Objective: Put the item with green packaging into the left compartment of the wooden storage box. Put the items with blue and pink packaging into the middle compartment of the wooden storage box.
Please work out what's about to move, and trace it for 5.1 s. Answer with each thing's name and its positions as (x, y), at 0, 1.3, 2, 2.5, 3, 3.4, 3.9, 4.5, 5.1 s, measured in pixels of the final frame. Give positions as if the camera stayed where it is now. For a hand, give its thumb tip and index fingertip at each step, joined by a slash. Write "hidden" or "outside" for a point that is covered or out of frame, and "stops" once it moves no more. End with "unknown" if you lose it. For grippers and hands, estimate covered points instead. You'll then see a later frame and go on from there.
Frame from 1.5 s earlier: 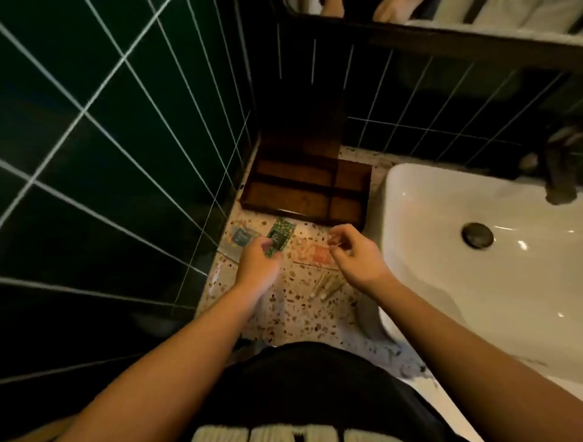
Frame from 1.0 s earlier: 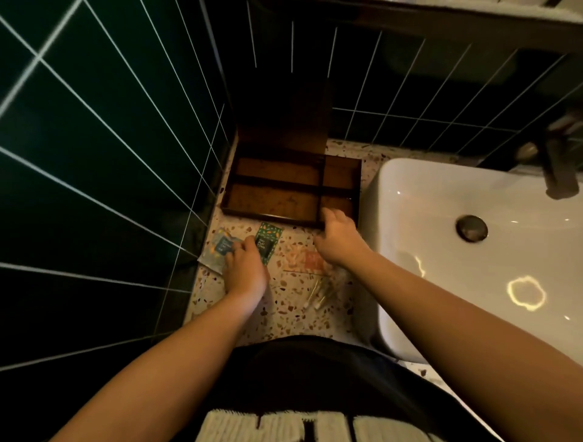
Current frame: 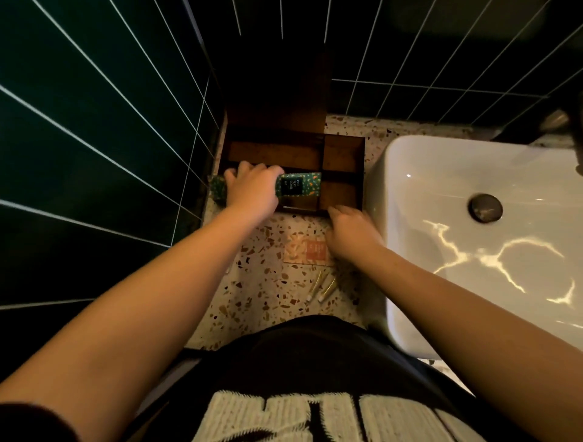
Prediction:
small blue sachet: (217, 244) (217, 244) (223, 241) (233, 242) (239, 179) (244, 183) (245, 182) (244, 181) (239, 183)
pink sachet: (307, 250) (307, 250) (299, 245) (305, 234) (284, 175) (270, 191) stops
left hand: (268, 188)/(280, 167) (281, 201)/(275, 193) (233, 250)/(220, 220) (237, 232)/(231, 217) (234, 169)/(239, 155) (239, 176)/(246, 166) (244, 183)/(245, 170) (249, 189)/(248, 174) (316, 282)/(313, 271)
right hand: (332, 230)/(330, 208) (327, 229)/(328, 204) (309, 256)/(304, 231) (307, 237)/(310, 236) (298, 174)/(289, 167) (286, 186)/(277, 178) (283, 194)/(280, 185) (288, 195)/(283, 186) (335, 288)/(328, 270)

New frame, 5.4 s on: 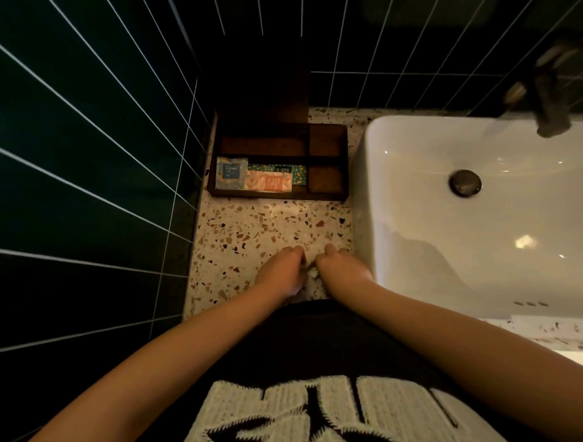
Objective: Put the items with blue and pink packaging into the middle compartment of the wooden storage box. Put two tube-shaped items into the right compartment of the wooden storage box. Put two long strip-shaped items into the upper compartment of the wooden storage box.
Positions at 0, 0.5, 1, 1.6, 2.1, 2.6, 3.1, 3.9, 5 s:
small pale tube: (307, 268) (289, 255) (282, 199) (294, 166) (294, 176) stops
small pale tube: (314, 272) (313, 238) (312, 201) (311, 163) (303, 180) stops
left hand: (306, 271)/(304, 262) (291, 258)/(288, 257) (288, 207)/(279, 187) (296, 174)/(290, 184) (292, 183)/(288, 185) (283, 179)/(285, 182) (313, 191)/(315, 192) (552, 189)/(551, 187) outside
right hand: (330, 274)/(322, 261) (320, 268)/(318, 261) (308, 196)/(306, 195) (307, 159)/(310, 159) (307, 170)/(307, 162) (309, 167)/(305, 159) (346, 192)/(345, 184) outside outside

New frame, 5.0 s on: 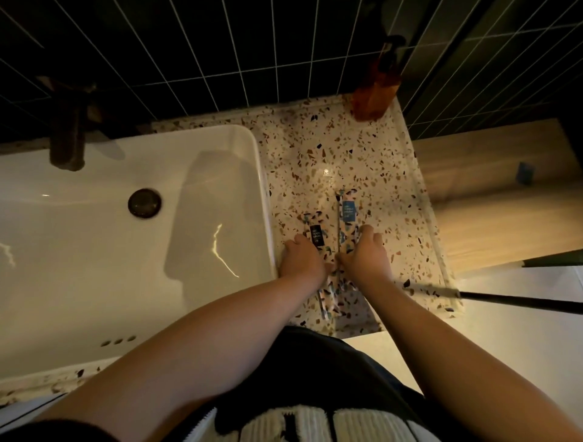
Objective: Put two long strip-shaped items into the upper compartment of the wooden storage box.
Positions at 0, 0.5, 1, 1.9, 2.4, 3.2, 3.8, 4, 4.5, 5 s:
long toothbrush packet with black label: (321, 264) (317, 263) (210, 256) outside outside outside outside outside stops
long toothbrush packet with blue label: (349, 239) (354, 249) (309, 208) outside outside outside outside outside outside outside
left hand: (333, 264)/(300, 243) (316, 264)/(306, 244) (238, 230)/(240, 227) outside outside outside outside outside outside outside
right hand: (338, 257)/(360, 233) (349, 263)/(357, 266) (303, 216)/(302, 227) outside outside outside outside outside outside outside

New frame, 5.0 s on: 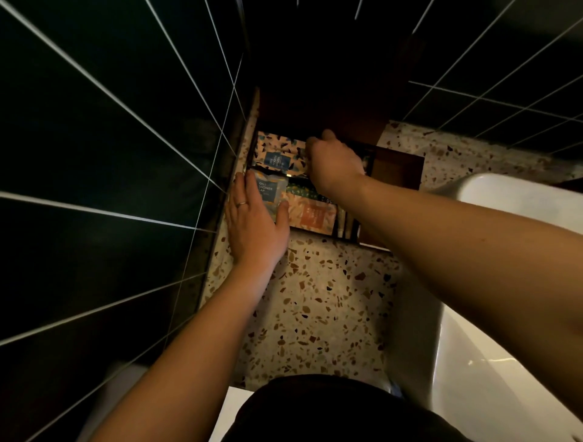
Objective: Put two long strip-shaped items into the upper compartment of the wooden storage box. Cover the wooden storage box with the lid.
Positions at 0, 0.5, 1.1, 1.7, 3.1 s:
dark wooden box lid: (329, 84) (329, 84) (329, 84) (335, 94) (308, 186)
left hand: (283, 200)/(246, 171) (286, 198)/(250, 168) (300, 124)/(255, 87) (273, 69)/(256, 62) (273, 216)/(261, 188)
right hand: (321, 169)/(314, 146) (319, 171)/(316, 161) (379, 142)/(412, 105) (389, 125)/(399, 104) (358, 224)/(356, 227)

